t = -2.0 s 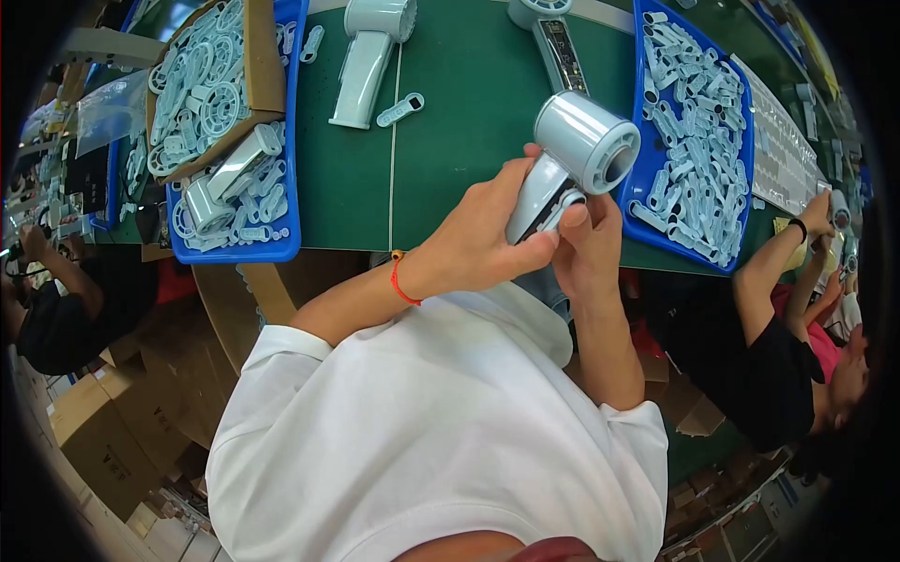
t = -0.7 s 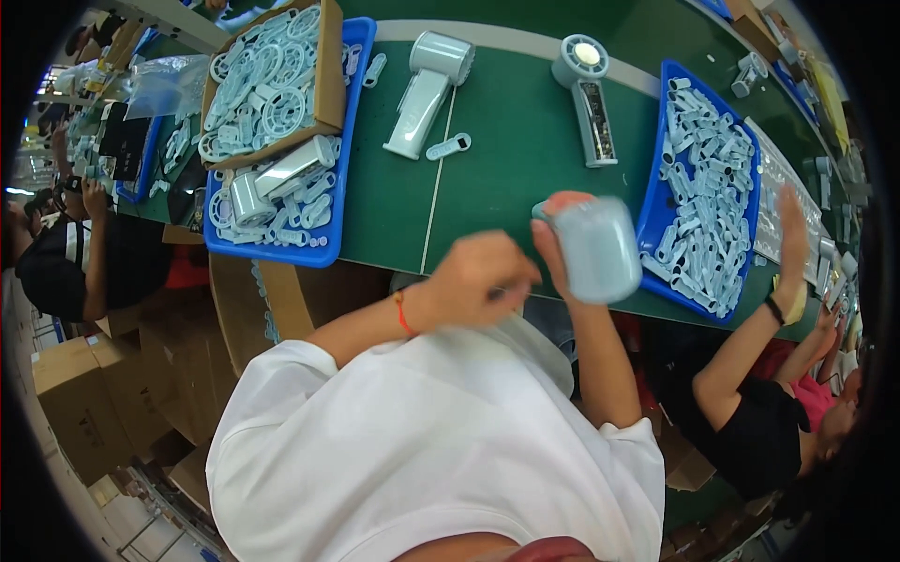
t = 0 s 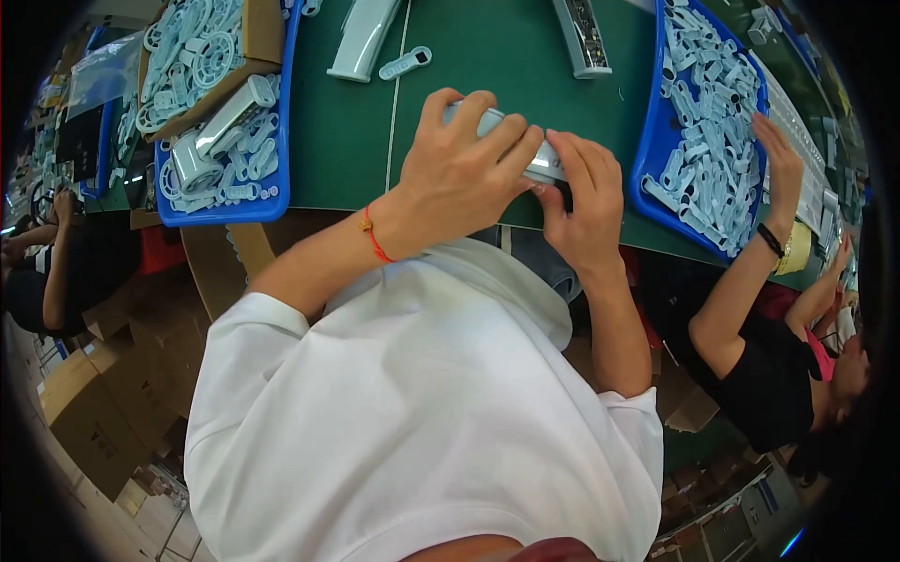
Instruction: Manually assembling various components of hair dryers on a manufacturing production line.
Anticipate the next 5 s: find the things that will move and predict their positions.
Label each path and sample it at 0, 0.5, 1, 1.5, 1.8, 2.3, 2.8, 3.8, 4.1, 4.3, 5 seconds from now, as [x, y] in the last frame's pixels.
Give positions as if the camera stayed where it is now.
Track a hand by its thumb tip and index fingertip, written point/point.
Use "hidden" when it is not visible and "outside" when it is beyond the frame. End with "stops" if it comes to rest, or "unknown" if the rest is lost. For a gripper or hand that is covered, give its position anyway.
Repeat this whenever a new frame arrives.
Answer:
pale blue dryer-shaped handheld fan: [513, 145] [508, 148] [526, 94] [476, 19] outside outside stops
pale blue dryer-shaped handheld fan: [581, 31] [581, 31] [581, 31] [581, 31] [581, 31] [581, 31] [558, 4] [499, 95] [514, 92] [524, 96] [530, 101]
small pale blue button cover plate: hidden hidden [537, 142] [478, 67] hidden hidden hidden hidden hidden hidden hidden
small pale blue button cover plate: hidden hidden hidden hidden hidden hidden [555, 188] [554, 152] [548, 141] [541, 148] [535, 155]
left hand: [521, 179]/[532, 131] [509, 168]/[523, 135] [540, 187]/[523, 104] [499, 94]/[475, 48] outside [582, 16]/outside [577, 59]/[527, 12] [519, 155]/[505, 96] [545, 179]/[502, 85] [545, 188]/[498, 88] [533, 182]/[505, 101]
right hand: [539, 185]/[548, 137] [541, 185]/[548, 138] [547, 162]/[546, 123] [653, 147]/[656, 127] [658, 108]/[670, 84] [703, 108]/[698, 83] [558, 188]/[553, 165] [549, 171]/[553, 134] [538, 148]/[551, 125] [542, 149]/[552, 129] [537, 150]/[549, 145]

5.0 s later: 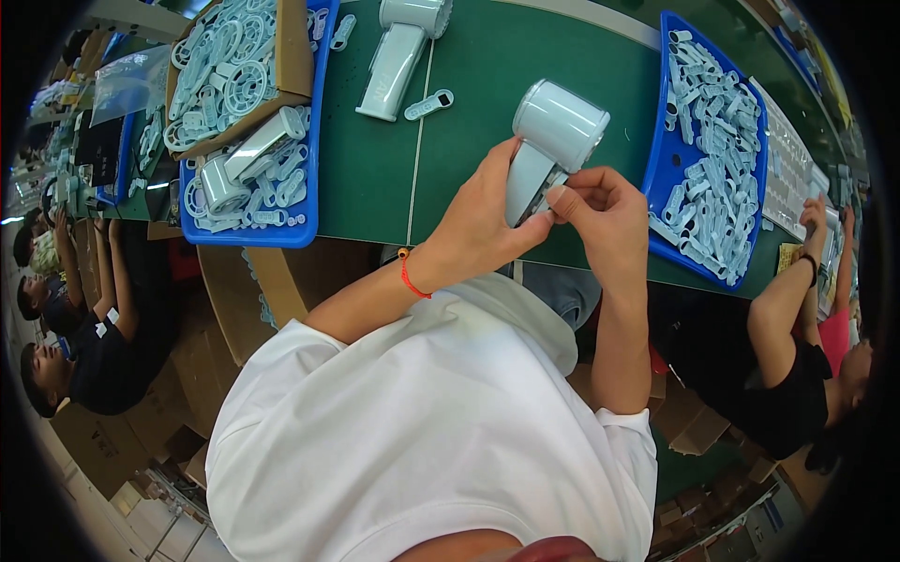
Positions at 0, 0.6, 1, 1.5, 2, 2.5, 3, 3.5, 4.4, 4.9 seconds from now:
pale blue dryer-shaped handheld fan: [548, 150] [582, 167] [605, 189] [524, 169] [533, 171] [530, 166] [528, 164] [529, 164] [533, 166] [531, 171]
small pale blue button cover plate: [550, 192] [572, 205] hidden hidden hidden hidden hidden hidden hidden hidden
left hand: [547, 219]/[523, 140] [554, 231]/[556, 147] [499, 206]/[513, 189] [529, 197]/[551, 149] [527, 197]/[539, 160] [522, 187]/[538, 159] [525, 182]/[531, 163] [525, 176]/[529, 160] [527, 204]/[542, 159] [529, 205]/[544, 164]
right hand: [552, 189]/[562, 183] [539, 204]/[554, 146] [536, 177]/[566, 153] [549, 198]/[549, 136] [553, 205]/[563, 161] [544, 203]/[558, 160] [553, 203]/[561, 159] [551, 199]/[560, 158] [554, 205]/[565, 158] [559, 209]/[563, 167]

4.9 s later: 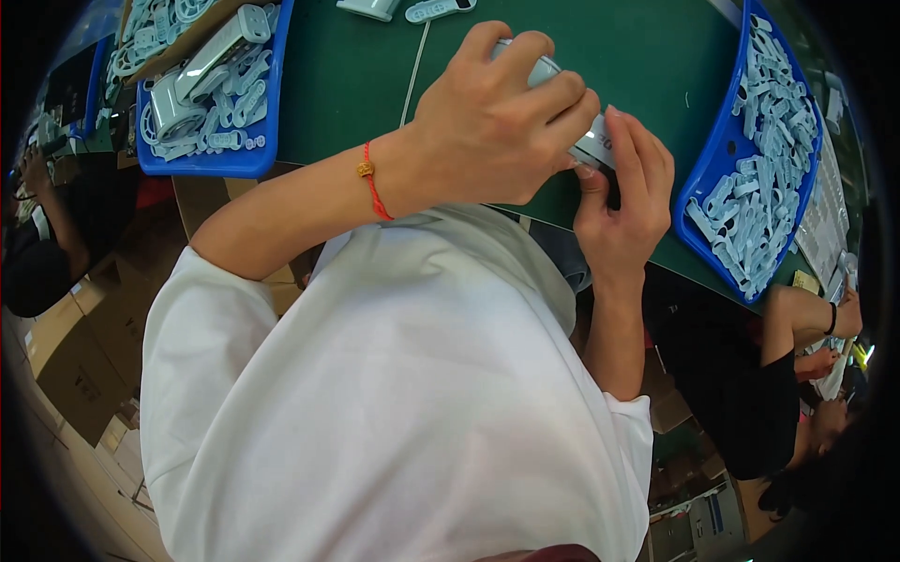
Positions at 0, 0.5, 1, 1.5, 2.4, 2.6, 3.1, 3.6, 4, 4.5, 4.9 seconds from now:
pale blue dryer-shaped handheld fan: [565, 110] [601, 91] [620, 89] [538, 68] [543, 67] [521, 56] [521, 22] [459, 50] [458, 50] [523, 83] [571, 120]
pale blue dryer-shaped handheld fan: hidden hidden hidden hidden hidden hidden outside outside [727, 23] stops
small pale blue button cover plate: hidden [619, 144] [574, 124] [532, 109] [544, 105] [522, 96] [502, 43] [445, 78] [465, 92] [559, 148] hidden
left hand: [555, 149]/[584, 104] [578, 179]/[498, 24] [583, 175]/[596, 23] [547, 133]/[522, 43] [559, 127]/[519, 40] [537, 108]/[509, 37] [519, 51]/[583, 32] [469, 113]/[526, 41] [508, 150]/[515, 25] [557, 181]/[565, 126] [548, 161]/[589, 111]
right hand: [589, 162]/[608, 114] [626, 155]/[610, 115] [616, 150]/[602, 110] unknown

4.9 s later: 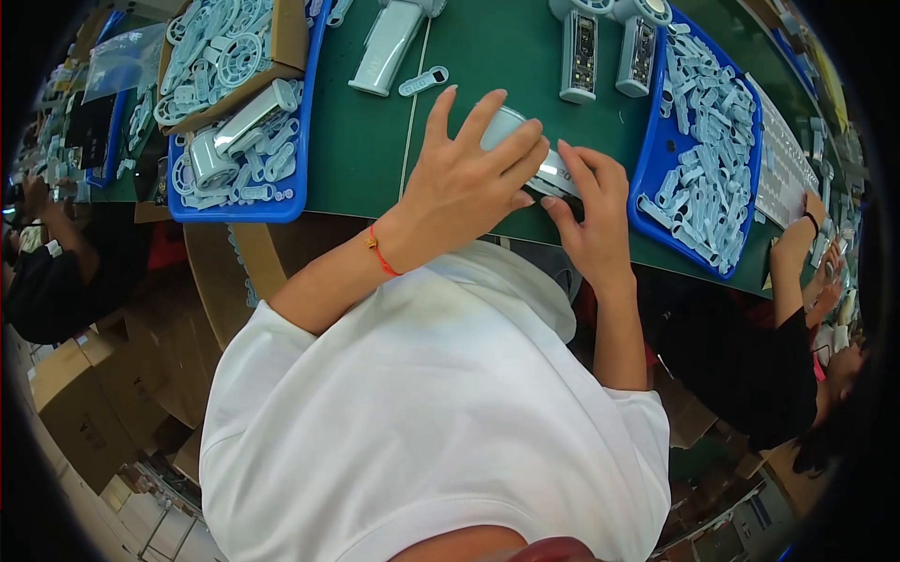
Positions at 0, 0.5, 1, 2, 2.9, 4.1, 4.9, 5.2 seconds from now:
pale blue dryer-shaped handheld fan: [532, 157] [536, 149] [534, 150] [523, 146] [554, 124] hidden outside outside
pale blue dryer-shaped handheld fan: hidden hidden hidden hidden hidden hidden [410, 57] [478, 131]
small pale blue button cover plate: hidden hidden hidden hidden hidden hidden [664, 146] [543, 172]
left hand: [519, 193]/[543, 146] [536, 183]/[548, 143] [536, 183]/[548, 144] [522, 173]/[546, 142] [539, 160]/[476, 67] outside [411, 69]/[445, 48] [470, 138]/[497, 119]
right hand: [555, 194]/[565, 145] [553, 190]/[563, 146] [555, 188]/[562, 149] [554, 191]/[564, 148] [566, 184]/[586, 139] [664, 130]/[675, 110] [676, 159]/[669, 137] [556, 186]/[545, 163]

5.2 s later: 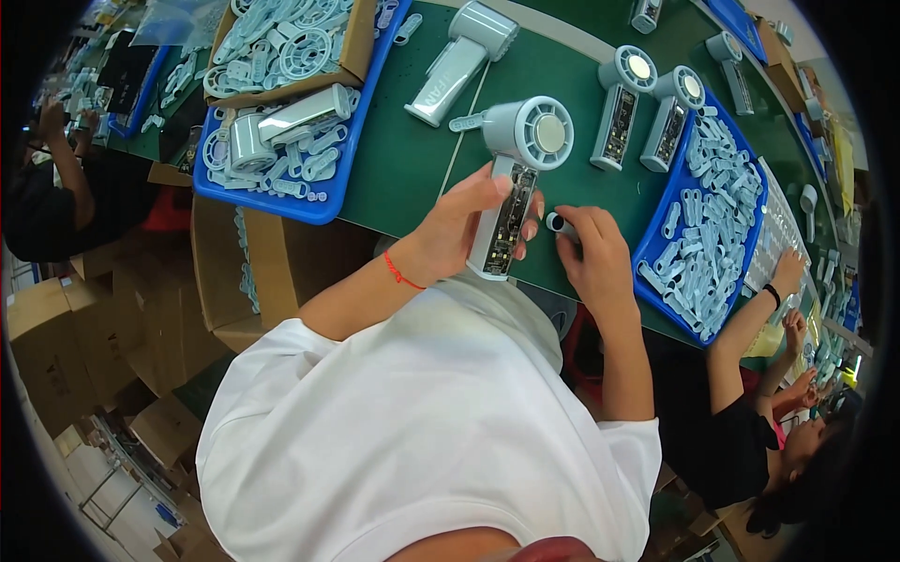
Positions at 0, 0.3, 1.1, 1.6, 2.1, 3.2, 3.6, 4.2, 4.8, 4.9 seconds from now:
pale blue dryer-shaped handheld fan: [515, 180] [539, 159] [562, 168] [564, 167] [574, 179] [644, 237] [565, 173] [534, 202] [549, 148] [579, 88]
small pale blue button cover plate: [560, 225] [566, 221] [563, 211] [559, 204] [560, 219] hidden hidden hidden [545, 182] [569, 120]
left hand: [509, 187]/[531, 171] [546, 203]/[541, 156] [557, 245]/[540, 152] [550, 225]/[541, 162] [553, 242]/[551, 198] [523, 210]/[509, 133] [540, 321]/[548, 323] [527, 231]/[553, 193] [568, 212]/[562, 160] [596, 158]/[580, 127]
right hand: [568, 239]/[563, 217] [565, 226]/[575, 194] [563, 213]/[576, 198] [559, 203]/[569, 195] [577, 205]/[578, 164] [567, 213]/[596, 180] [524, 189]/[551, 160] [547, 242]/[562, 197] [574, 221]/[592, 179] [693, 215]/[706, 203]

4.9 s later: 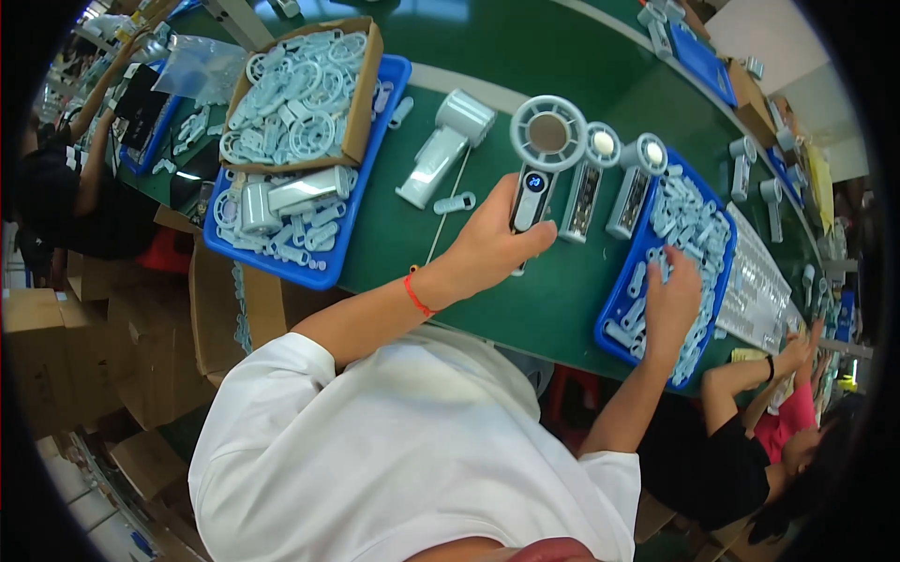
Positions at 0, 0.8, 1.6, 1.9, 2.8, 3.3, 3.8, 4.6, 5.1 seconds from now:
pale blue dryer-shaped handheld fan: [539, 169] [693, 128] stops
pale blue dryer-shaped handheld fan: hidden [371, 1] [437, 109] [497, 230] [533, 235] [547, 240] [559, 260] [584, 304] [511, 277]
small pale blue button cover plate: [530, 198] [559, 50] hidden hidden hidden hidden hidden hidden hidden
small pale blue button cover plate: hidden [667, 275] [569, 265] [560, 285] [533, 272] [537, 275] [543, 294] hidden hidden
left hand: [554, 230]/[543, 202] [355, 8]/outside outside [490, 236]/[508, 225] [533, 302]/[516, 223] [528, 295]/[524, 235] [536, 312]/[541, 252] [480, 287]/[491, 280] [509, 301]/[531, 263]
right hand: [656, 266]/[669, 253] [678, 272]/[678, 255] [571, 269]/[576, 242] [559, 287]/[562, 255] [537, 270]/[543, 259] [542, 267]/[548, 238] [562, 285]/[546, 241] [530, 286]/[559, 270] [526, 308]/[530, 259]

